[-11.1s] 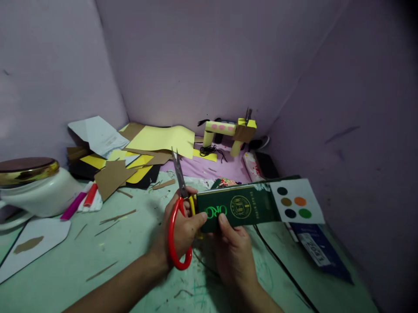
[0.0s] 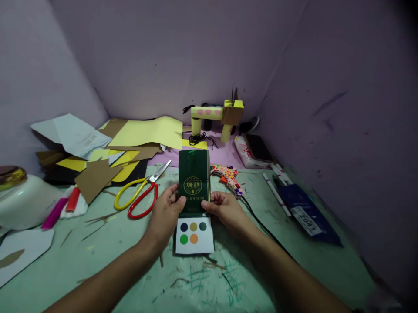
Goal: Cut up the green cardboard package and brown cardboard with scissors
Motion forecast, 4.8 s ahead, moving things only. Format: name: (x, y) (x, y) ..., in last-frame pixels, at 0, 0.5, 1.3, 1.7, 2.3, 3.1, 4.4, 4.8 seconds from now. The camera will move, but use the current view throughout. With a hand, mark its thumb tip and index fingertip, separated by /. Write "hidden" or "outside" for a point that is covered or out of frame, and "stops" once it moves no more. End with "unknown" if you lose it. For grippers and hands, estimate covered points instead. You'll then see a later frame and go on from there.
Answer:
green cardboard package with colored dots: (194, 200) (193, 200) (189, 221) (181, 197) (192, 206) (203, 212) (197, 205) (204, 209)
left hand: (193, 196)/(186, 185) (191, 196)/(187, 187) (187, 223)/(188, 214) (186, 199)/(186, 194) (200, 210)/(196, 196) (204, 220)/(203, 210) (201, 210)/(197, 202) (208, 220)/(205, 207)
right hand: (198, 203)/(207, 204) (197, 203)/(204, 206) (194, 193)/(187, 199) (206, 171)/(209, 166) (201, 175)/(196, 180) (212, 174)/(214, 176) (205, 179)/(202, 179) (205, 179)/(202, 183)

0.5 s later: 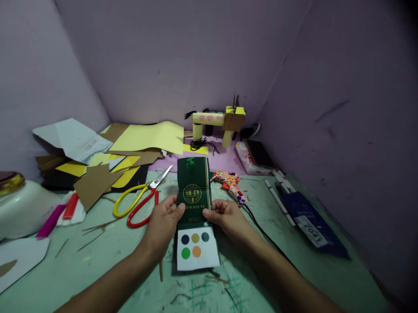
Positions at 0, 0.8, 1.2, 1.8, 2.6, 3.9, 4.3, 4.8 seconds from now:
green cardboard package with colored dots: (195, 209) (191, 231) (183, 205) (194, 215) (205, 222) (199, 214) (207, 218) (207, 218)
left hand: (194, 204)/(189, 194) (189, 234)/(190, 224) (188, 208)/(188, 202) (203, 220)/(198, 204) (207, 231)/(205, 219) (204, 220)/(199, 210) (211, 231)/(207, 216) (206, 241)/(208, 221)
right hand: (199, 212)/(206, 214) (196, 201)/(189, 207) (209, 179)/(212, 174) (204, 182)/(199, 188) (214, 181)/(217, 184) (209, 188)/(205, 187) (207, 187)/(204, 191) (210, 187)/(208, 194)

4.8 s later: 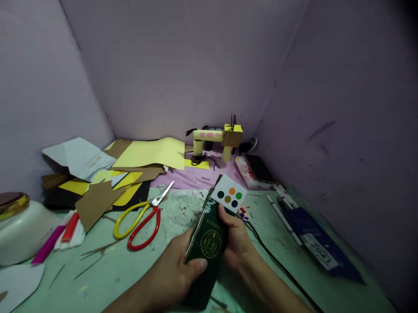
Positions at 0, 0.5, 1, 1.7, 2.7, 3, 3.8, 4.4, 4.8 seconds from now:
scissors with red and yellow handles: (148, 210) (148, 210) (148, 210) (148, 210) (151, 226) (158, 230) (165, 233) stops
green cardboard package with colored dots: (212, 239) (212, 237) (204, 229) (209, 223) (228, 205) (239, 197) stops
left hand: (212, 265)/(212, 242) (211, 268)/(212, 244) (201, 259)/(207, 236) (192, 248)/(191, 239) (156, 223)/(160, 216) (151, 247)/(163, 211) (155, 252)/(170, 215) (155, 255)/(170, 217) (158, 253)/(172, 218)
right hand: (213, 205)/(212, 212) (213, 201)/(206, 208) (211, 202)/(194, 216) (213, 204)/(202, 211) (235, 188)/(225, 190) (252, 186)/(241, 182) (249, 188)/(235, 184) stops

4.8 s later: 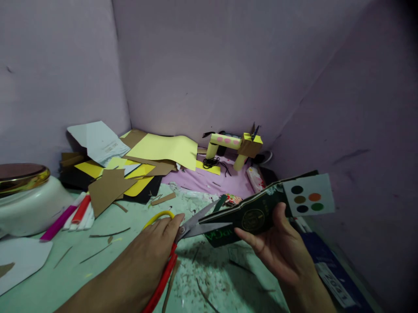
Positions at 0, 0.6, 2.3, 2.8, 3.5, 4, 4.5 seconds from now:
green cardboard package with colored dots: (263, 211) (265, 211) (259, 213) (258, 213) stops
left hand: (169, 252)/(185, 218) (165, 254)/(184, 218) (150, 251)/(180, 225) (156, 249)/(179, 232) (159, 239)/(179, 226) unknown
right hand: (278, 203)/(261, 198) (280, 202)/(265, 196) (274, 203)/(257, 198) (272, 203)/(256, 198) (268, 204)/(248, 202) (264, 201)/(247, 201) (262, 204)/(244, 205)

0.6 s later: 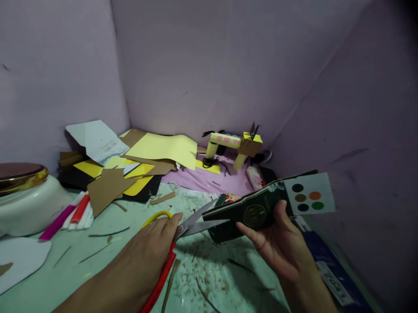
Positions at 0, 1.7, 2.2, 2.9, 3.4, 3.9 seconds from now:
green cardboard package with colored dots: (265, 210) (258, 211) (257, 212) stops
left hand: (164, 254)/(184, 217) (149, 251)/(180, 224) (156, 248)/(179, 231) (159, 238)/(178, 225) unknown
right hand: (280, 201)/(265, 195) (274, 202)/(257, 197) (272, 202)/(256, 197) (268, 203)/(248, 201) (263, 200)/(247, 200) (262, 203)/(244, 204)

